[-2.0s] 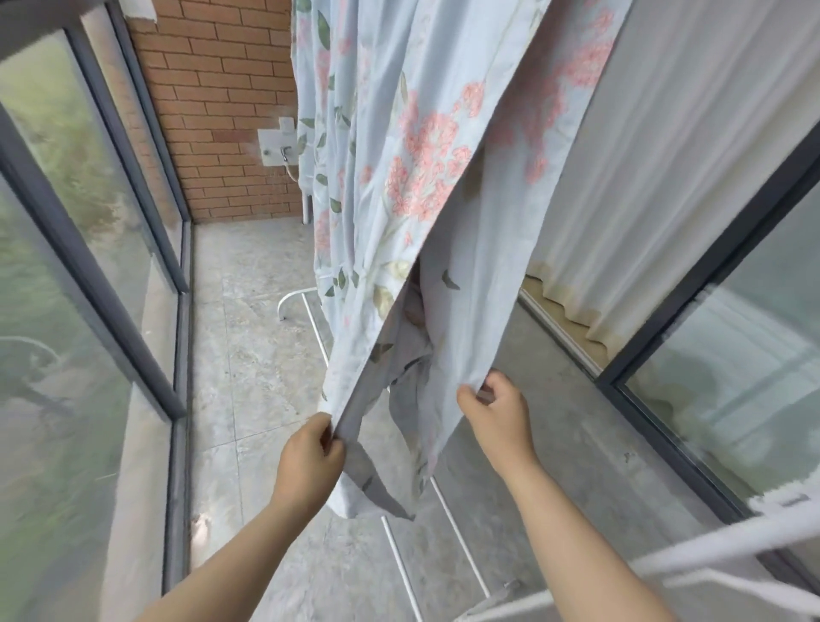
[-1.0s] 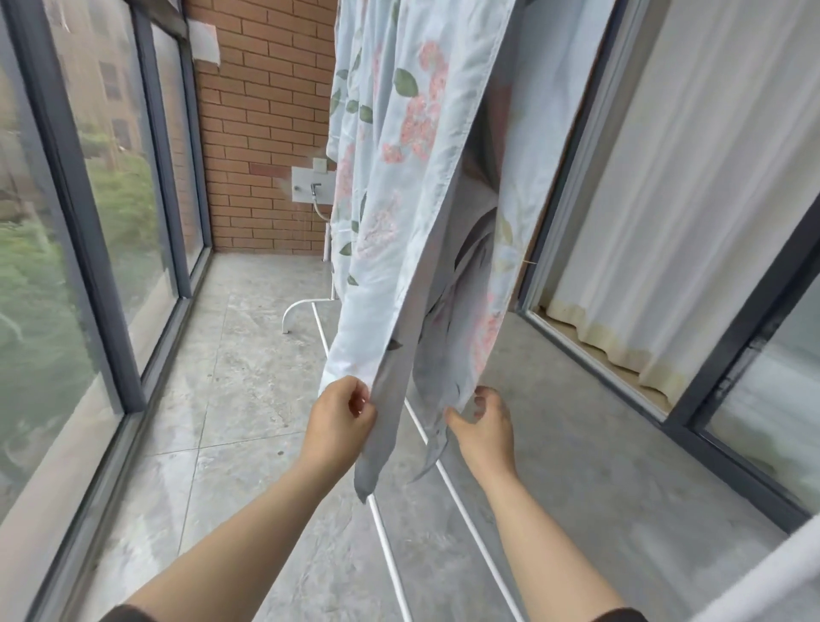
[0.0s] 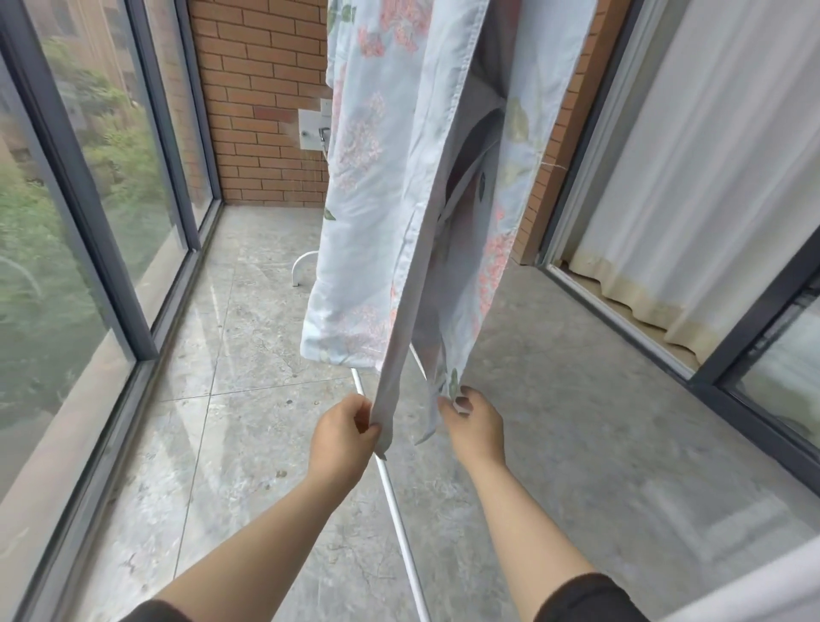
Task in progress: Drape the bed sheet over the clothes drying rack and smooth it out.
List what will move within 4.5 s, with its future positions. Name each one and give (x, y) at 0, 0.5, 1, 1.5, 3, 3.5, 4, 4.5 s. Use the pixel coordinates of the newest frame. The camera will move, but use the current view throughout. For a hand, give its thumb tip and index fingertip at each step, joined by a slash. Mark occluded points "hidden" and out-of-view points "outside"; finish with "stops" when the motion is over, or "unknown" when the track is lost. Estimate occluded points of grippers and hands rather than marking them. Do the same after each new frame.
pale blue floral bed sheet: (429, 160) (431, 216) (423, 248) (418, 258) outside stops
left hand: (369, 426)/(368, 431) (382, 443)/(383, 456) (403, 471)/(409, 473) (410, 487)/(416, 487) (268, 234)/(283, 230) unknown
right hand: (440, 396)/(450, 396) (445, 441)/(450, 459) (438, 472)/(452, 501) (431, 483)/(438, 508) (399, 243)/(400, 233) unknown

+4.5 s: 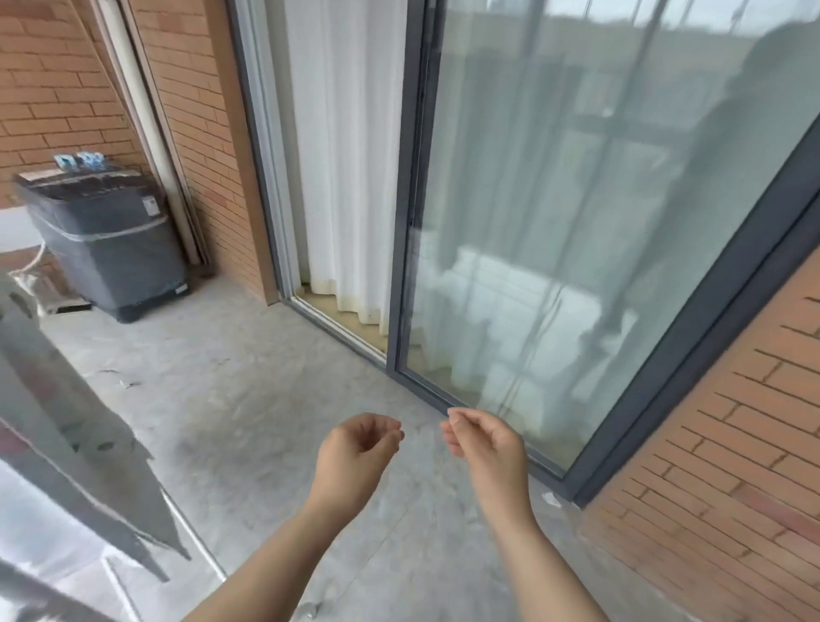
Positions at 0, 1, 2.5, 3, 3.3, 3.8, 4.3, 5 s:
pale blue floral bed sheet: (58, 442) (58, 442) (58, 442) (58, 442) (58, 442) outside outside outside
left hand: (392, 433)/(400, 431) (260, 226)/(262, 221) (32, 169)/(31, 164) outside outside outside outside outside
right hand: (454, 419)/(448, 414) (285, 203)/(282, 203) (39, 147)/(36, 147) outside outside outside outside outside

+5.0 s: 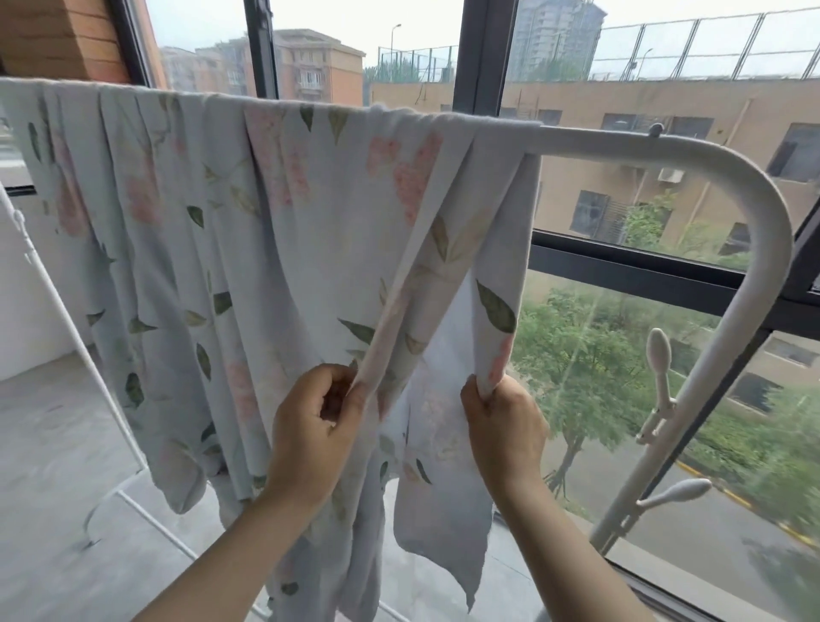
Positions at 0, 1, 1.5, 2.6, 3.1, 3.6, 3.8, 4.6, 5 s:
pale blue floral bed sheet: (295, 295) (318, 288) (317, 309) (322, 296) (329, 303) (329, 314) (328, 332) (332, 338) (343, 343)
left hand: (363, 387)/(359, 390) (383, 453)/(380, 471) (415, 511)/(418, 518) (425, 459)/(420, 450) (410, 511)/(392, 534) (400, 534)/(389, 577) (406, 548)/(400, 589) (440, 592)/(437, 620) (481, 604)/outside
right hand: (478, 380)/(489, 407) (476, 418)/(488, 435) (482, 481)/(483, 475) (488, 461)/(506, 483) (492, 499)/(506, 519) (491, 464)/(511, 496) (503, 497)/(523, 530) (527, 612)/(519, 589) outside/(570, 619)

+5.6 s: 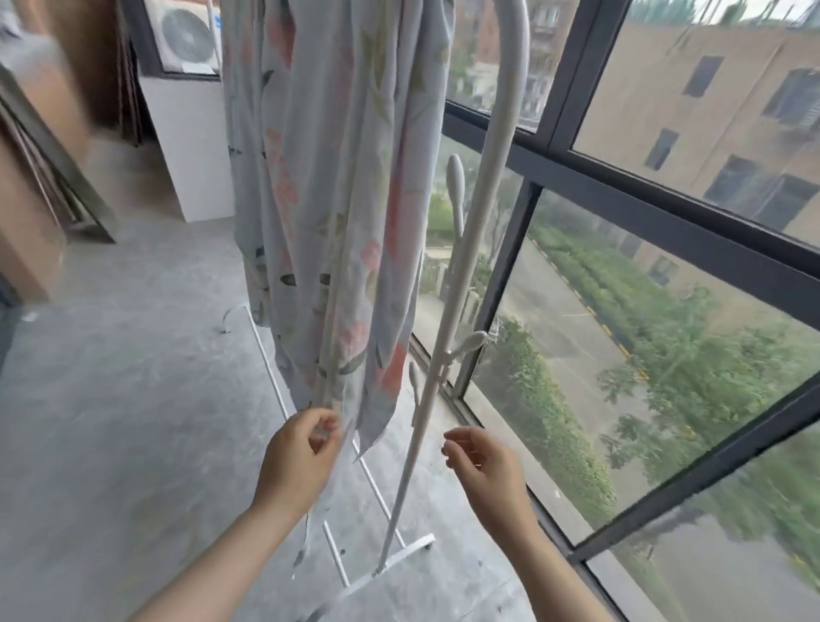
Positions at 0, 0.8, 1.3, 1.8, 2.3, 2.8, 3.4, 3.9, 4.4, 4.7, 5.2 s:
pale blue floral bed sheet: (336, 199) (336, 199) (336, 199) (309, 374) (315, 363) (334, 371) (339, 379) (343, 394) (348, 401) (361, 405) (351, 423)
left hand: (337, 429)/(340, 422) (362, 490)/(367, 486) (339, 527)/(336, 521) (332, 505)/(308, 499) (335, 539)/(331, 552) (344, 542)/(343, 552) (344, 548)/(346, 556) (350, 557)/(353, 573) (357, 547)/(356, 566) (366, 549)/(359, 569) (380, 555)/(379, 572)
right hand: (449, 446)/(443, 440) (469, 438)/(464, 437) (422, 475)/(419, 473) (388, 465)/(393, 439) (395, 447)/(400, 456) (426, 476)/(427, 481) (410, 496)/(421, 500) (409, 500)/(425, 514) (406, 514)/(419, 528) (412, 529)/(426, 543) (398, 554)/(400, 559)

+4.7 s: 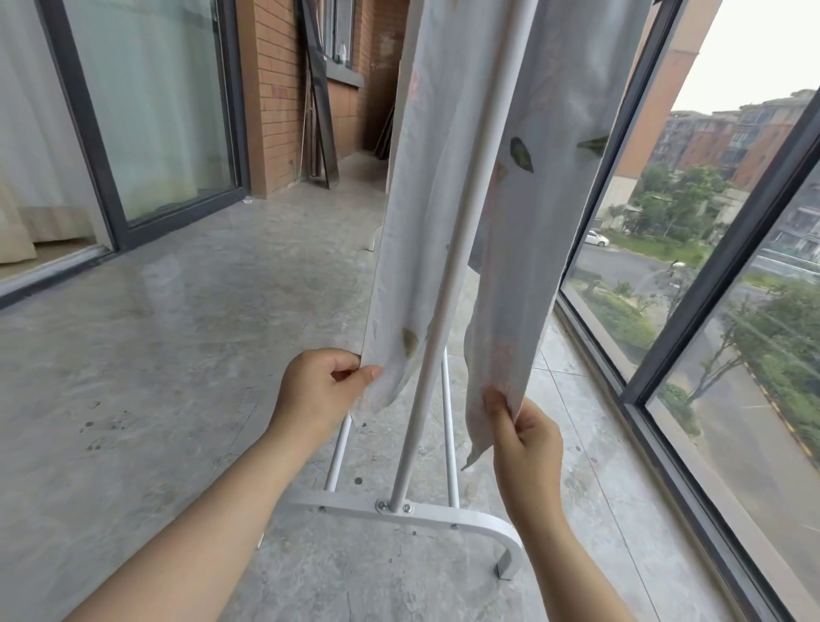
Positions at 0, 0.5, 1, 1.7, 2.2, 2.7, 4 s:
pale blue floral bed sheet: (480, 180) (451, 200) (449, 220) (443, 221) (454, 200) (510, 175) (510, 175)
left hand: (378, 366)/(345, 393) (400, 414)/(381, 435) (399, 424)/(399, 436) (406, 447)/(402, 450) (407, 437)/(409, 436) (335, 392)/(340, 385) unknown
right hand: (489, 394)/(511, 442) (436, 423)/(437, 448) (430, 452)/(426, 454) (424, 463)/(422, 465) (429, 446)/(439, 437) (393, 410)/(387, 413) unknown

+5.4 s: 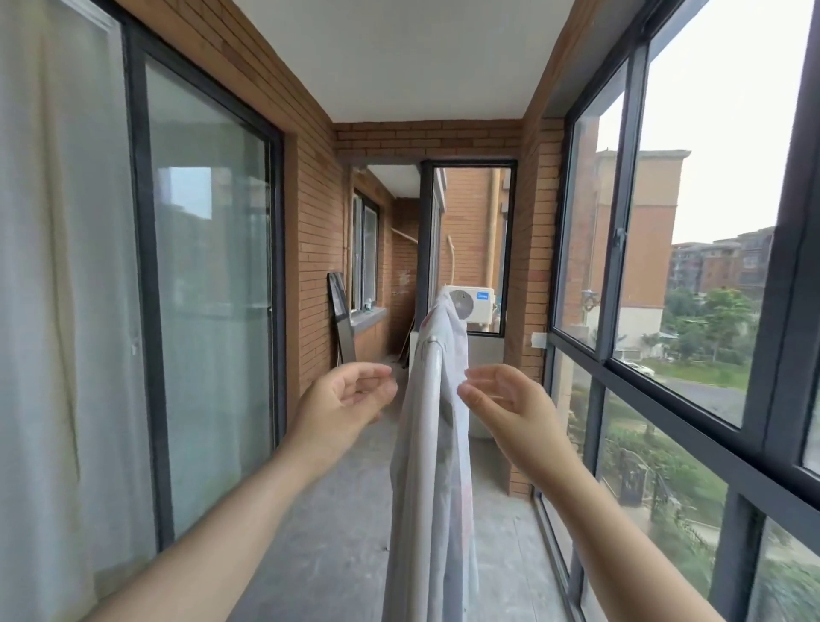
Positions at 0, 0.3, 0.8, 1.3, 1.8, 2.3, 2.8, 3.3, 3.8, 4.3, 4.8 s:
pale blue floral bed sheet: (438, 449) (418, 428) (413, 426) (415, 435) (414, 445) (401, 457) (384, 508) outside (391, 594) (399, 593) (407, 599)
left hand: (394, 387)/(393, 372) (425, 385)/(422, 363) (417, 359)/(430, 363) (405, 340)/(407, 334) (408, 365)/(389, 375) (407, 356)/(401, 356) (393, 403)/(380, 412) (365, 536)/(359, 555) (362, 596)/(350, 611) outside outside
right hand: (463, 385)/(464, 371) (445, 384)/(448, 368) (446, 375)/(439, 360) (469, 344)/(466, 344) (463, 355)/(460, 354) (476, 343)/(470, 341) (472, 383)/(464, 385) (466, 526)/(464, 534) (443, 582)/(440, 598) outside outside

